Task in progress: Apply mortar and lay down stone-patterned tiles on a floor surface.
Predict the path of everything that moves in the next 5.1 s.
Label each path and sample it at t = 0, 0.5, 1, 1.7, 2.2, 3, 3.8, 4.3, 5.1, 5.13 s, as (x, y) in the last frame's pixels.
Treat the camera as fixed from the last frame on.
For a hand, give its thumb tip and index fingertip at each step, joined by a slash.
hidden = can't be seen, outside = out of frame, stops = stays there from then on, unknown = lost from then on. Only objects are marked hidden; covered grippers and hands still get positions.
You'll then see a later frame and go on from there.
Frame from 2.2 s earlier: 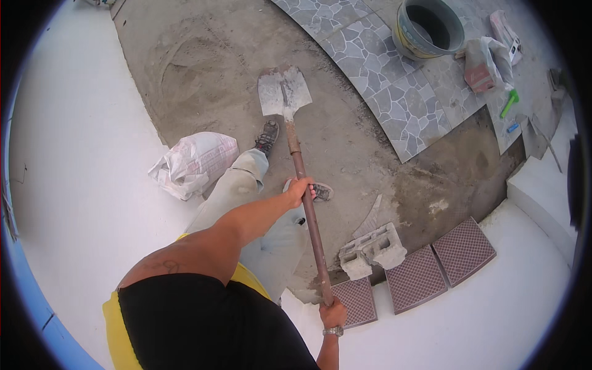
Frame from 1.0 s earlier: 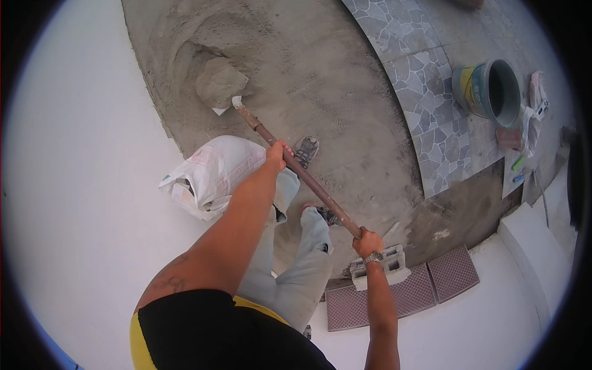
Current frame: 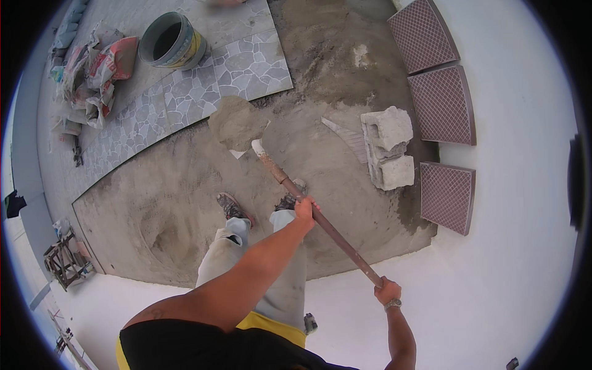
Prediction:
long-handled shovel: (296, 192) (337, 152) (322, 158) (242, 205) (197, 240) (226, 223) (302, 186) (328, 142) (251, 212) (247, 214)
left hand: (313, 198)/(310, 199) (343, 119)/(341, 122) (332, 164)/(329, 165) (242, 196)/(245, 198) (196, 234)/(201, 234) (228, 215)/(229, 217) (318, 198)/(314, 199) (334, 112)/(332, 114) (260, 205)/(259, 207) (256, 207)/(256, 208)
right hand: (378, 287)/(381, 283) (319, 270)/(338, 253) (345, 297)/(354, 287) (348, 200)/(347, 190) (223, 214)/(221, 208) (308, 190)/(307, 185) (353, 291)/(356, 288) (298, 259)/(320, 239) (368, 264)/(374, 259) (362, 259)/(367, 252)

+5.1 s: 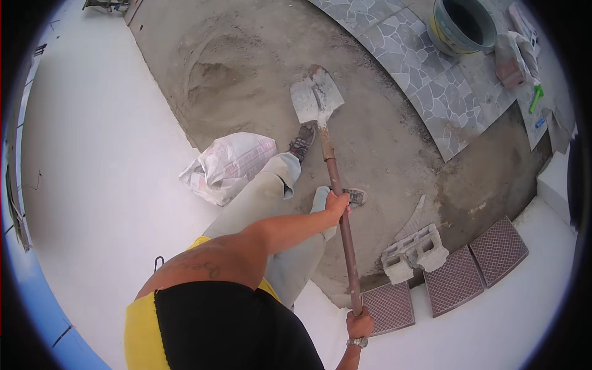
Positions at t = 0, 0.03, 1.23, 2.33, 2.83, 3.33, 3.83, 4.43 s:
long-handled shovel: (338, 190) (333, 185) (305, 181) (385, 264) (287, 358) (282, 325) (284, 308) hidden
left hand: (351, 198)/(347, 195) (346, 193)/(343, 191) (317, 189)/(316, 190) (372, 260)/(372, 249) (348, 213)/(346, 207) (230, 38)/(234, 39) (268, 97)/(265, 94) (378, 92)/(369, 91)
right hand: (353, 313)/(358, 313) (357, 309)/(363, 308) (348, 283)/(354, 277) (277, 327)/(275, 323) outside (236, 365)/(240, 362) (261, 340)/(269, 342) (412, 282)/(413, 277)

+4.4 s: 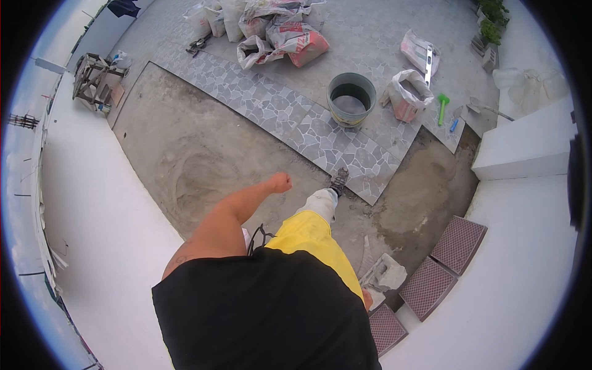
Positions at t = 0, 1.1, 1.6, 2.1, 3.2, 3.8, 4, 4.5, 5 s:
blue-handled trowel: (456, 118) (456, 118) (456, 118) (456, 118) (454, 114) (457, 133) (448, 161) (430, 139) (432, 122)
blue and yellow bucket: (351, 100) (351, 100) (351, 100) (344, 96) (321, 83) (313, 77) (321, 78) (373, 96) (373, 96)
open white and red sack of cement: (408, 94) (408, 94) (408, 94) (406, 90) (399, 76) stops
left hand: (290, 186)/(287, 186) (380, 145)/(376, 146) (320, 107)/(309, 118) (315, 95)/(311, 95) (309, 72)/(299, 72) (304, 63)/(298, 62) (311, 58)/(306, 59) (427, 133)/(421, 131) (429, 125)/(427, 123)
right hand: (362, 290)/(362, 287) (412, 196)/(412, 199) (402, 149)/(401, 152) (399, 115)/(414, 114) (450, 124)/(456, 127) (448, 142)/(448, 141) (441, 159)/(442, 160) (423, 140)/(426, 138) (440, 196)/(442, 194)

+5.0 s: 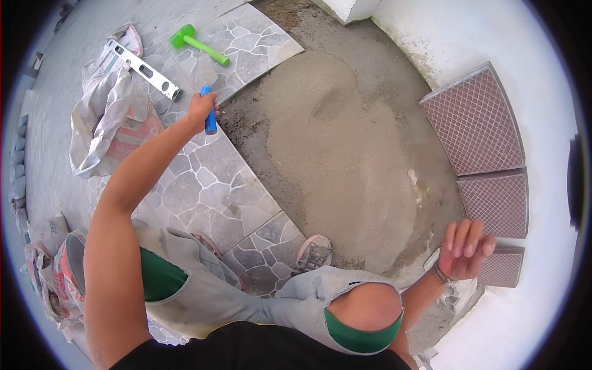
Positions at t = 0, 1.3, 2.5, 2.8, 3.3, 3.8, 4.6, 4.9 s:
blue-handled trowel: (206, 90) (172, 99) (154, 154) (153, 149) (156, 147) (154, 151) (161, 160) (172, 136)
stone-patterned tile with brown lattice back: (474, 122) (474, 122) (468, 112) (470, 111) (471, 112) (462, 114) (471, 110) (466, 112)
left hand: (212, 97)/(208, 99) (187, 153)/(186, 133) (139, 175)/(141, 169) (136, 169)/(137, 163) (138, 164)/(138, 161) (138, 164)/(138, 158) (163, 175)/(159, 176) (174, 154)/(171, 156)
right hand: (472, 254)/(471, 244) (497, 102)/(503, 90) (501, 107)/(508, 100) (500, 106)/(507, 101) (503, 101)/(506, 97) (497, 101)/(501, 100) (510, 91)/(514, 89) (500, 102)/(504, 98)

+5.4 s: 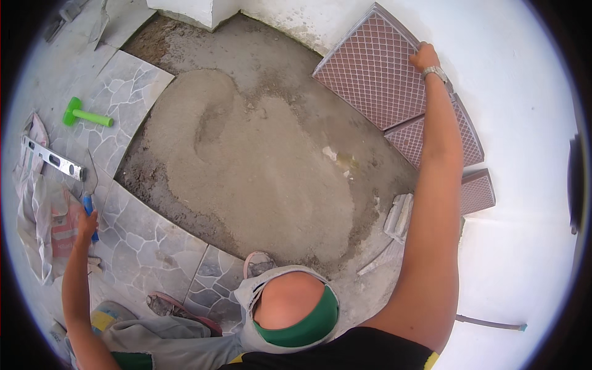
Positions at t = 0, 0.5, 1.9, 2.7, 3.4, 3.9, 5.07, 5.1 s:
blue-handled trowel: (87, 196) (87, 270) stops
stone-patterned tile with brown lattice back: (375, 69) (365, 91) (174, 220) (180, 177) (176, 193) (193, 181) (170, 189) (171, 188)
left hand: (94, 211)/(89, 207) (64, 194)/(63, 186) unknown
right hand: (412, 54)/(420, 48) (397, 90)/(398, 77) unknown

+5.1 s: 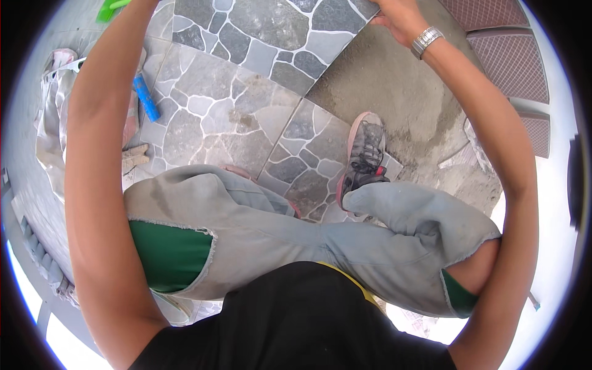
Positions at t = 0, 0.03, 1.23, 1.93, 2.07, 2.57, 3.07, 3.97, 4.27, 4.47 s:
stone-patterned tile with brown lattice back: (273, 28) (274, 27) (286, 5) (281, 3) (288, 0) outside outside outside (286, 5) (282, 11)
right hand: outside outside outside outside outside outside (503, 1)/outside outside outside outside

